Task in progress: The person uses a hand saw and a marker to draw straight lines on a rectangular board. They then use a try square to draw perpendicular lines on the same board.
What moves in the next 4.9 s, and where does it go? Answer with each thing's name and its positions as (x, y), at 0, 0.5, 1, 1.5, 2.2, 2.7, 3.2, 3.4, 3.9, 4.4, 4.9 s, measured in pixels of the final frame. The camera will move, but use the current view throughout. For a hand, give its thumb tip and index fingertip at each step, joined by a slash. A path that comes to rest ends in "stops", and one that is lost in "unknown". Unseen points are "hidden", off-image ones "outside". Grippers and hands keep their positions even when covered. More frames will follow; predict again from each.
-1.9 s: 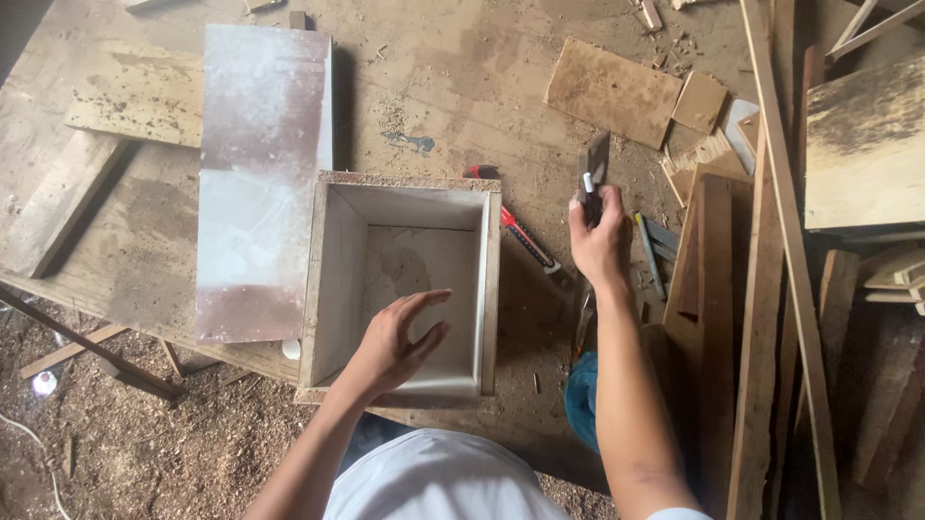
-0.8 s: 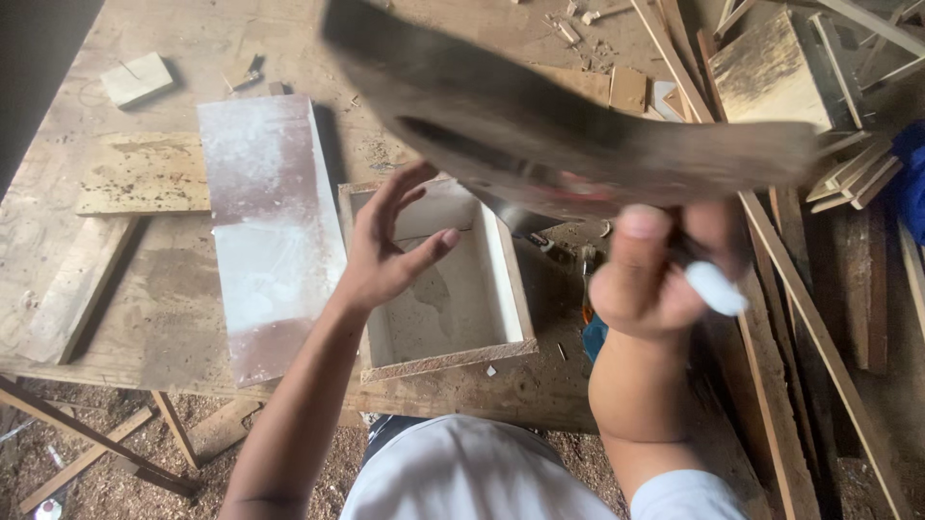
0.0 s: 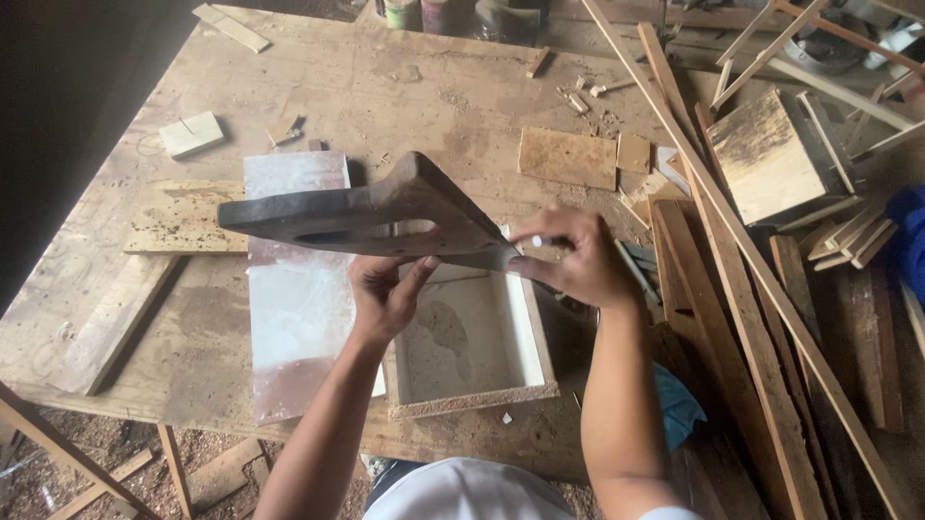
hand saw with wooden handle: (448, 248) (421, 212) (450, 211) (435, 230) (434, 219) (477, 210) (476, 214) (475, 212) (477, 205) stops
black marker with white cap: (533, 241) (544, 229) (512, 222) (511, 198) (496, 179) (538, 186) (540, 189) (537, 185) (541, 177) stops
left hand: (435, 260)/(434, 243) (394, 217)/(396, 209) (433, 213)/(426, 222) (415, 236)/(414, 232) (416, 221)/(419, 217) (458, 212)/(453, 211) (459, 216)/(458, 210) (458, 214)/(456, 208) stops
right hand: (502, 265)/(504, 249) (489, 226)/(501, 231) (482, 229)/(486, 219) (466, 209)/(478, 193) (459, 192)/(464, 180) (499, 187)/(508, 178) (504, 189)/(518, 199) (502, 186)/(518, 196) (503, 175)/(518, 180) (503, 175)/(505, 162) (504, 172)/(509, 163)

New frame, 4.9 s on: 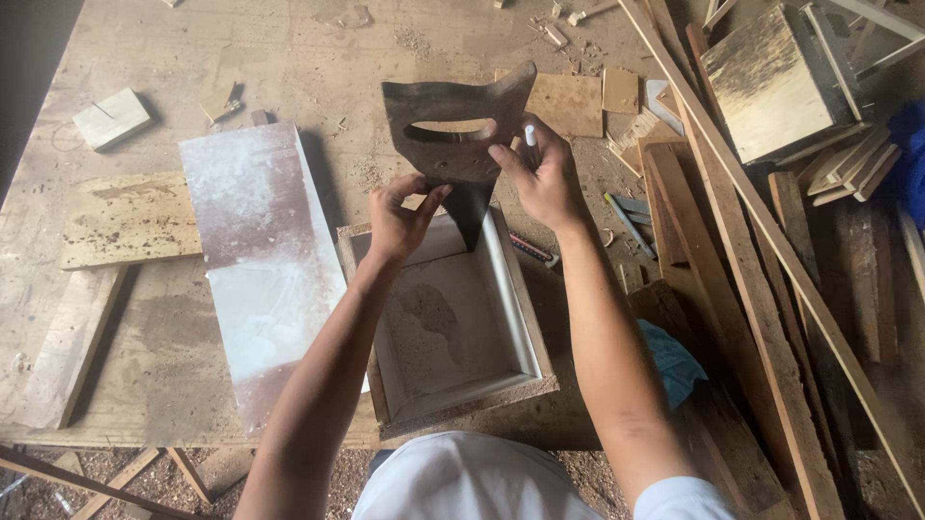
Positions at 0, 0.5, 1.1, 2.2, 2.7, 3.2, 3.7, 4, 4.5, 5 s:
black marker with white cap: (532, 146) (529, 154) (530, 160) (572, 214) (545, 250) (527, 248) stops
right hand: (494, 149)/(497, 135) (492, 155)/(498, 140) (495, 160)/(499, 136) (568, 187)/(540, 206) (516, 227)/(514, 220) (507, 235)/(507, 223) stops

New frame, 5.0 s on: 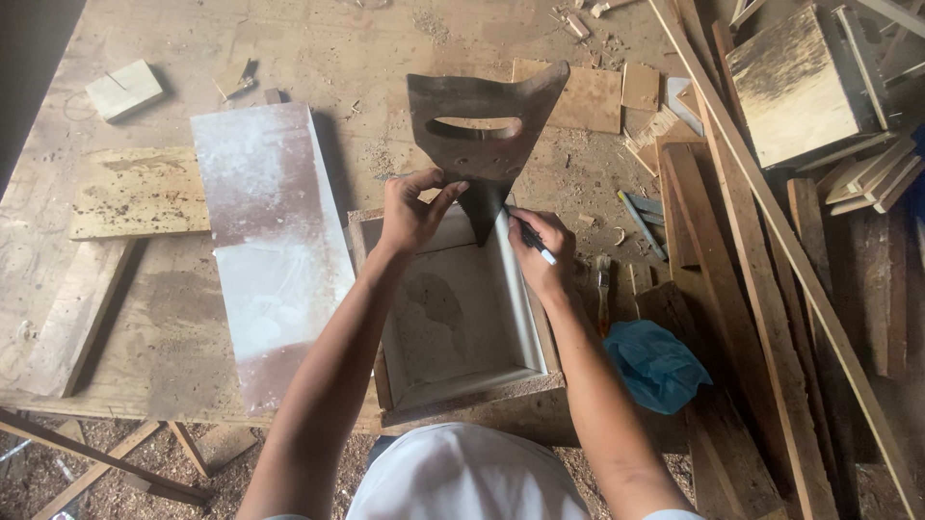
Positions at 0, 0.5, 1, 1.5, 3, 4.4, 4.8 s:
hand saw with wooden handle: (481, 181) (481, 181) (482, 183) (471, 183) (267, 259) (227, 297) (220, 273)
black marker with white cap: (532, 238) (533, 239) (534, 240) (545, 253) (460, 369) (356, 333) (341, 311)
left hand: (462, 185)/(449, 191) (463, 186)/(449, 193) (463, 187)/(450, 192) (455, 188)/(453, 186) (215, 257)/(219, 258) (188, 293)/(196, 289) (189, 268)/(199, 266)
right hand: (515, 222)/(515, 211) (515, 223)/(513, 212) (517, 223)/(516, 211) (522, 227)/(519, 221) (421, 361)/(424, 348) (336, 323)/(336, 319) (325, 309)/(328, 297)

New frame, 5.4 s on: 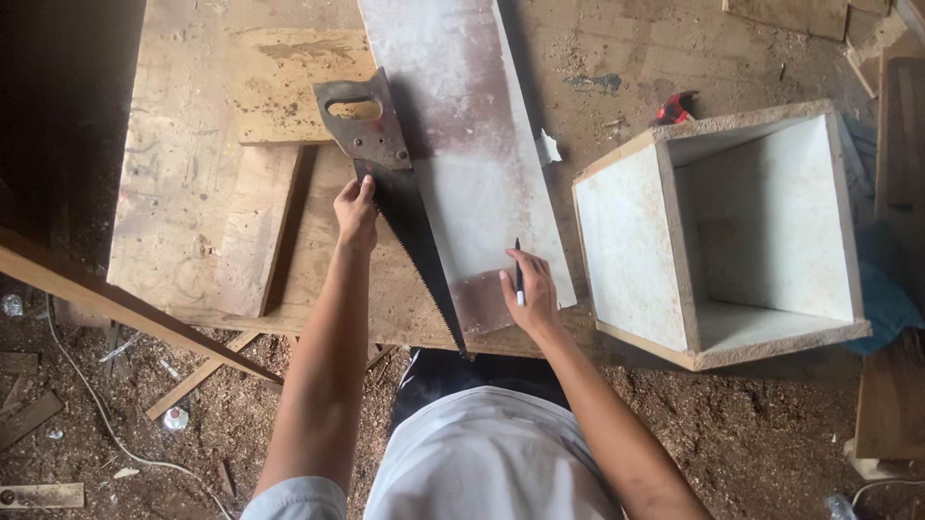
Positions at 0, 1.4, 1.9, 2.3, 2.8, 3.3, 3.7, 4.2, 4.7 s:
black marker with white cap: (519, 274) (548, 247) (551, 252) (551, 254) (551, 254) (552, 254) (552, 253) (553, 251) (517, 245)
left hand: (368, 176)/(375, 175) (424, 261)/(415, 251) (413, 260)/(403, 249) stops
right hand: (504, 274)/(509, 250) (534, 241)/(548, 222) (534, 246)/(550, 227) (530, 250)/(551, 228) (529, 249)/(551, 229) (530, 250)/(551, 230) (529, 250)/(551, 229) (530, 249)/(551, 227) (510, 235)/(517, 206)

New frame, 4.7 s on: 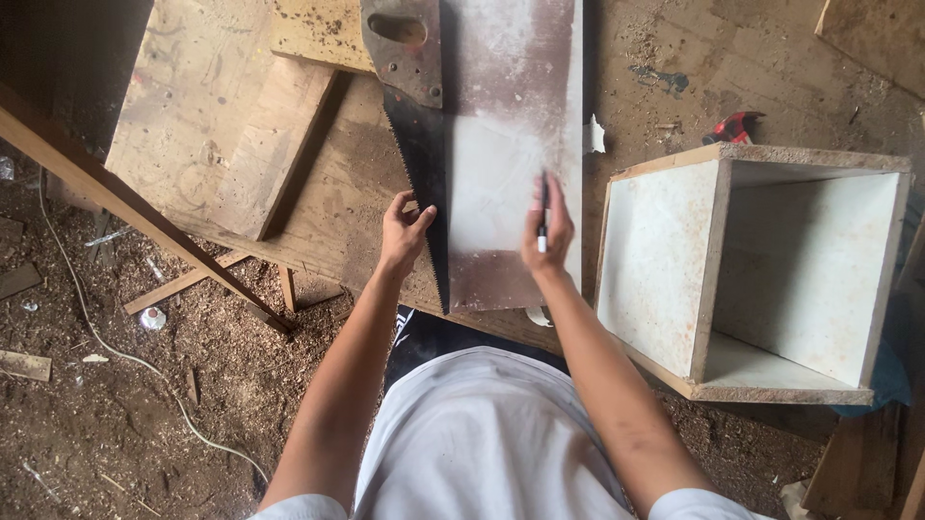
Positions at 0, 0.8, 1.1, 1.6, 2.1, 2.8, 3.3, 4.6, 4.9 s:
black marker with white cap: (543, 214) (463, 207) (460, 208) (459, 208) (483, 202) stops
right hand: (539, 201)/(553, 173) (454, 200)/(466, 168) (448, 203)/(460, 171) (448, 204)/(459, 171) (476, 194)/(485, 164) stops

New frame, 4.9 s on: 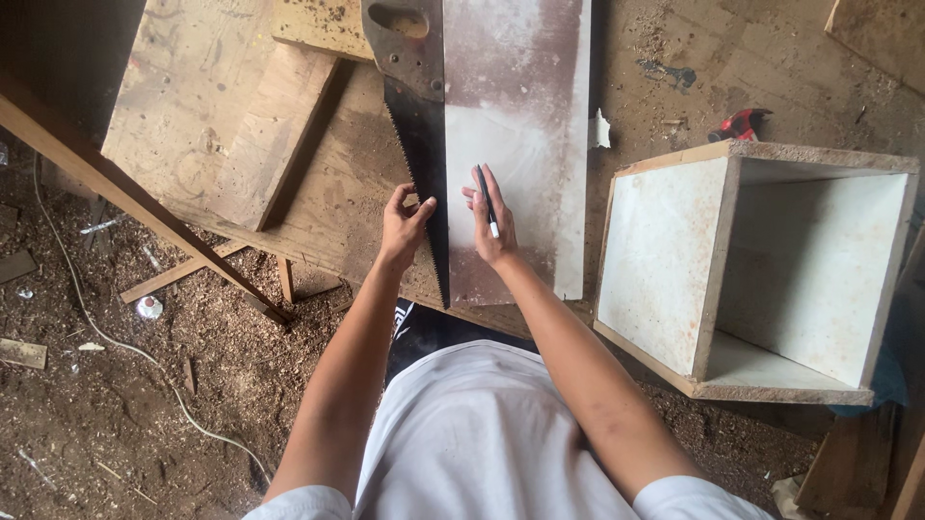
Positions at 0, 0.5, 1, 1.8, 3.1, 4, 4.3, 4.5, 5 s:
black marker with white cap: (487, 201) (487, 202) (488, 201) (473, 275) (467, 288) (468, 284) (467, 284) (467, 284) (485, 235)
right hand: (479, 193)/(487, 163) (478, 193)/(486, 162) (480, 195)/(487, 163) (452, 318)/(454, 265) (446, 310)/(450, 280) (448, 311)/(451, 278) (447, 312)/(450, 277) (447, 310)/(450, 276) (477, 235)/(465, 212)

